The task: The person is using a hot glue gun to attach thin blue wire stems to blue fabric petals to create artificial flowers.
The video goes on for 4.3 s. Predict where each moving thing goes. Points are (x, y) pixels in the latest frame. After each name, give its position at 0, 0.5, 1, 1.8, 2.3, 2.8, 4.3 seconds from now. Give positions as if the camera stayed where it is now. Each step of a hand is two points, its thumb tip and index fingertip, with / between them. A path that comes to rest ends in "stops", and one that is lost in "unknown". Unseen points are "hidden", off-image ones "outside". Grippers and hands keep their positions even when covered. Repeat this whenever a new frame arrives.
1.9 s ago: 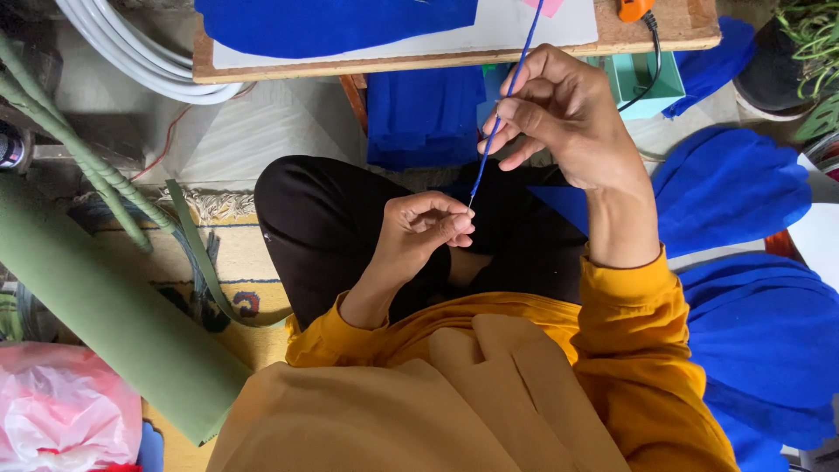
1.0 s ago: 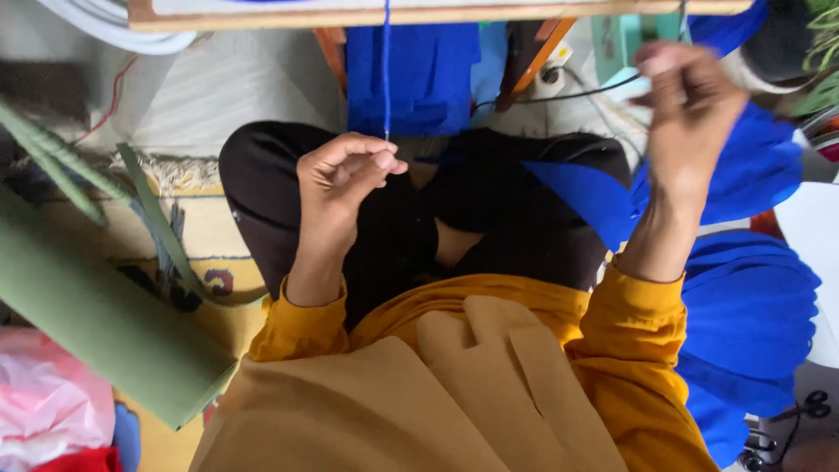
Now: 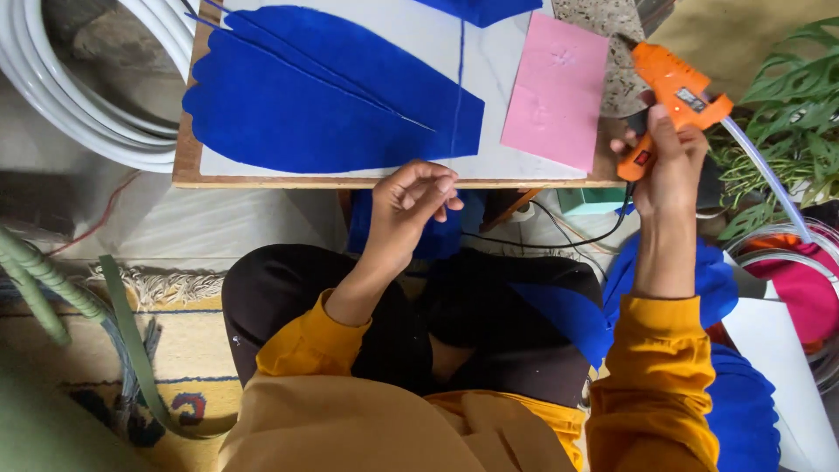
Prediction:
blue-wrapped wire stem: (460, 72) (475, 62) (494, 72) (496, 70) (488, 76) (483, 76) (493, 81)
orange hot glue gun: (673, 89) (645, 166) (546, 220) (541, 221) (541, 224) stops
left hand: (451, 189)/(454, 180) (454, 194)/(458, 183) (454, 191)/(456, 184) (454, 192)/(456, 186) (454, 194)/(458, 188) (453, 193)/(459, 192) (452, 196)/(460, 197)
right hand: (663, 113)/(655, 98) (626, 189)/(635, 158) (529, 233)/(520, 249) (525, 241)/(533, 236) (525, 242)/(536, 237) (526, 245)/(540, 237) (529, 248)/(542, 241)

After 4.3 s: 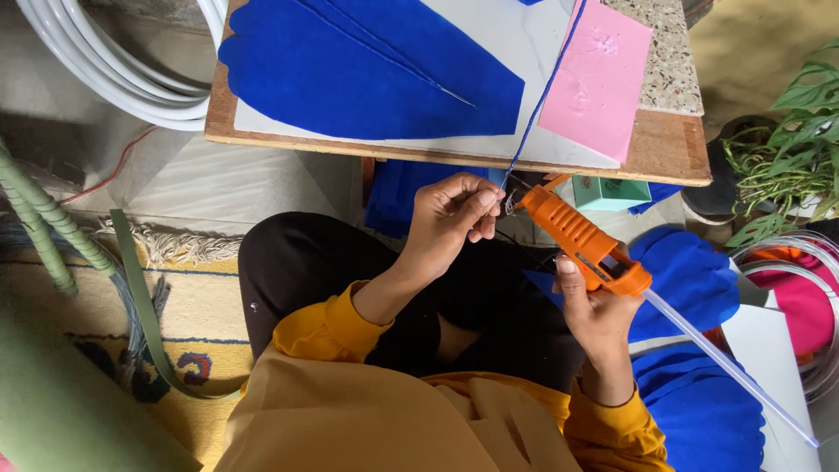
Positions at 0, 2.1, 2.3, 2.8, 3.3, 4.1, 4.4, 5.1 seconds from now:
blue-wrapped wire stem: (551, 79) hidden hidden (488, 141) (575, 126) (595, 131) (597, 127) (603, 118)
orange hot glue gun: (583, 240) hidden hidden hidden (691, 126) stops
narrow blue fabric strip: hidden hidden hidden hidden (545, 185) (536, 201) stops
left hand: (490, 194)/(499, 196) (443, 169)/(448, 166) (457, 169)/(459, 166) (482, 181)/(483, 173) (512, 208)/(511, 180) (520, 215)/(530, 187) (522, 216)/(535, 191) (523, 208)/(539, 187)
right hand: (562, 256)/(576, 250) (670, 225)/(667, 225) (506, 254)/(502, 246) (449, 257)/(444, 252) (555, 189)/(551, 182) (557, 202)/(548, 194) (554, 203)/(543, 193) (551, 194)/(545, 195)

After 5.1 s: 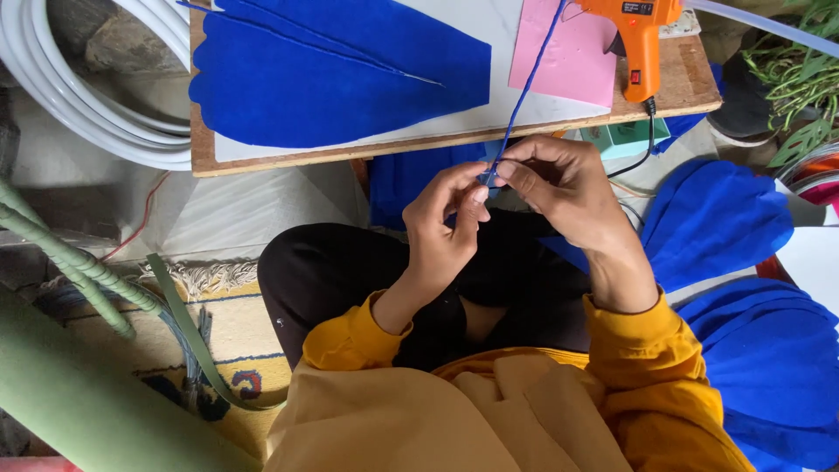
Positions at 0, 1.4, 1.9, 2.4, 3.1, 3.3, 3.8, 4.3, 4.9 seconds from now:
blue-wrapped wire stem: (532, 73) (457, 118) (454, 118) (446, 117) (456, 115) (464, 116) (483, 116) (474, 117) (455, 116)
narrow blue fabric strip: (489, 178) (473, 213) (483, 203) (470, 203) (500, 197) (482, 206) (490, 221) (474, 215) hidden
left hand: (475, 185)/(484, 161) (474, 196)/(472, 188) (464, 183)/(468, 178) (462, 183)/(465, 172) (467, 187)/(468, 177) (470, 191)/(472, 179) (476, 197)/(478, 188) (474, 193)/(476, 182) (477, 188)/(469, 180)
right hand: (504, 164)/(497, 166) (479, 209)/(477, 211) (483, 205)/(475, 184) (479, 200)/(472, 192) (478, 209)/(474, 195) (494, 186)/(478, 197) (485, 210)/(477, 209) stops

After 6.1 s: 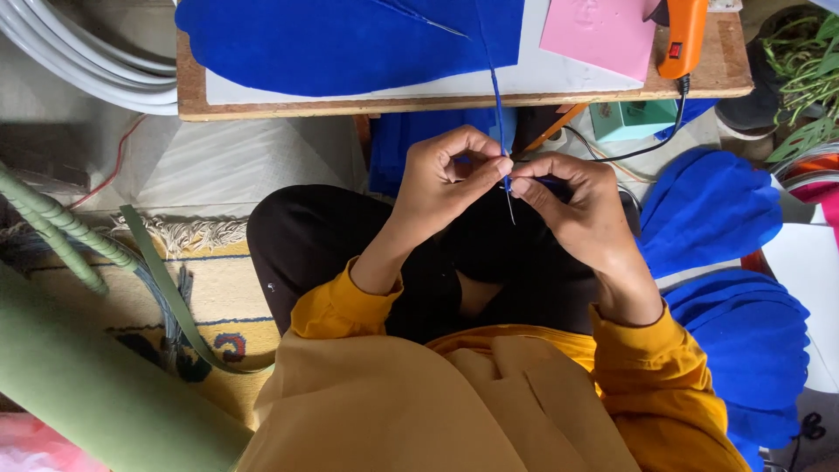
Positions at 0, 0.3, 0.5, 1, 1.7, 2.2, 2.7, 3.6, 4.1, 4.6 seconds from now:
blue-wrapped wire stem: (494, 79) (520, 77) (527, 81) (532, 86) (533, 84) (537, 84) (527, 85) (532, 91) (525, 95) (540, 94)
narrow blue fabric strip: (511, 184) (539, 183) (551, 188) (515, 194) (522, 188) (545, 202) (518, 188) (525, 189) (561, 196) (563, 194)
left hand: (504, 167)/(501, 157) (516, 156)/(508, 147) (517, 167)/(527, 163) (514, 170)/(519, 168) (521, 166)/(523, 167) (526, 161)/(521, 156) (516, 171)/(520, 168) (519, 176)/(526, 178) (519, 176)/(522, 175) (527, 177)/(541, 169)
right hand: (510, 176)/(509, 176) (512, 177)/(516, 176) (516, 186)/(514, 181) (524, 191)/(520, 187) (539, 188)/(527, 180) (523, 187)/(523, 182) (530, 183)/(524, 184) (527, 189)/(523, 193) (533, 189)/(533, 195) (527, 189)/(530, 190)

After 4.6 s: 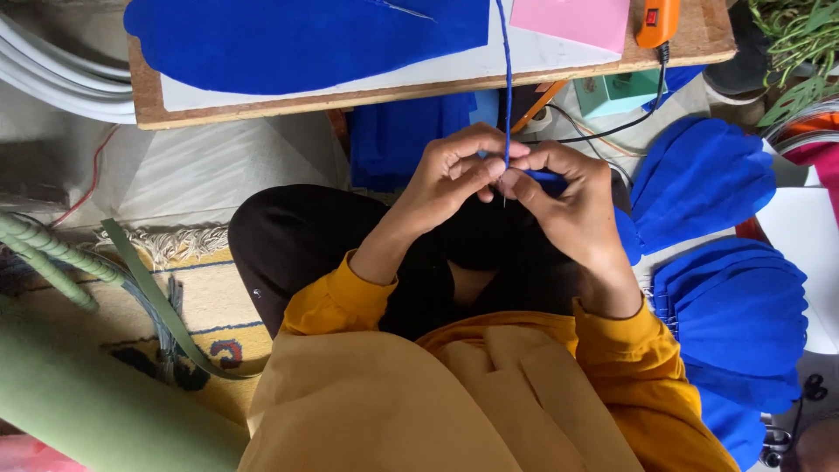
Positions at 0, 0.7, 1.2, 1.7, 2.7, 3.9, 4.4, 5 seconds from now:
blue-wrapped wire stem: (509, 72) (472, 67) (482, 68) (481, 69) (510, 69) (492, 75) (494, 71) (423, 38)
narrow blue fabric strip: (540, 174) (518, 164) (526, 160) (526, 158) (500, 176) (498, 161) (501, 144) (490, 109)
left hand: (503, 160)/(517, 151) (491, 149)/(493, 141) (496, 148)/(496, 138) (495, 145)/(495, 136) (498, 161)/(504, 162) (492, 144)/(495, 138) (495, 133)/(501, 123) (464, 94)/(460, 90)
right hand: (504, 173)/(507, 174) (514, 159)/(511, 164) (509, 152)/(506, 151) (511, 171)/(522, 112) (499, 176)/(504, 180) (506, 157)/(502, 154) (514, 147)/(517, 140) (716, 102)/(725, 104)

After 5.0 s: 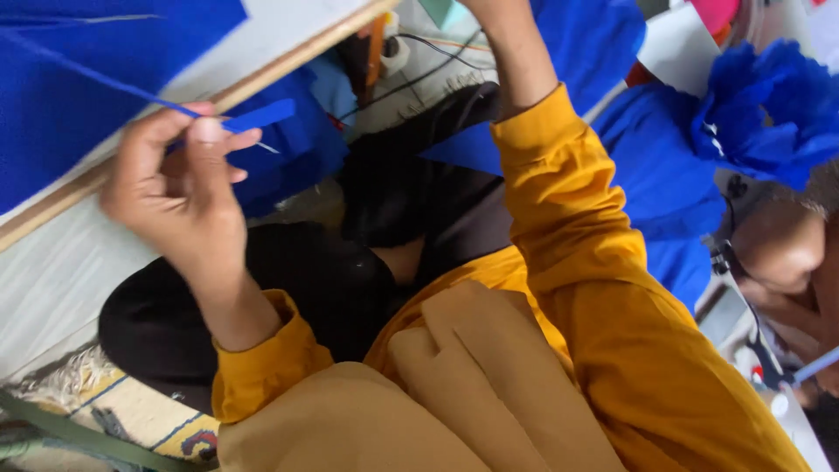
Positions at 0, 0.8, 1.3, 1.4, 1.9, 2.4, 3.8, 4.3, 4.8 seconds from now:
blue-wrapped wire stem: (98, 76) (88, 107) (110, 109) (111, 106) (118, 102) (119, 106) (122, 103) stops
orange hot glue gun: hidden (422, 33) (363, 201) (361, 197) (357, 195) (371, 186) (378, 191) (365, 199) (377, 191)
narrow blue fabric strip: (260, 117) (251, 156) (252, 159) (252, 162) (258, 161) (253, 160) (259, 159) stops
left hand: (213, 116)/(205, 112) (211, 167)/(193, 149) (207, 161)/(203, 147) (209, 163)/(206, 149) (213, 164)/(210, 148) (209, 164)/(206, 148) (219, 164)/(215, 148) stops
right hand: outside (451, 74)/(427, 42) (393, 194)/(400, 199) (392, 193)/(402, 196) (393, 194)/(399, 185) (411, 189)/(422, 186) (414, 195)/(426, 184) (402, 196)/(412, 182) (412, 196)/(420, 181)

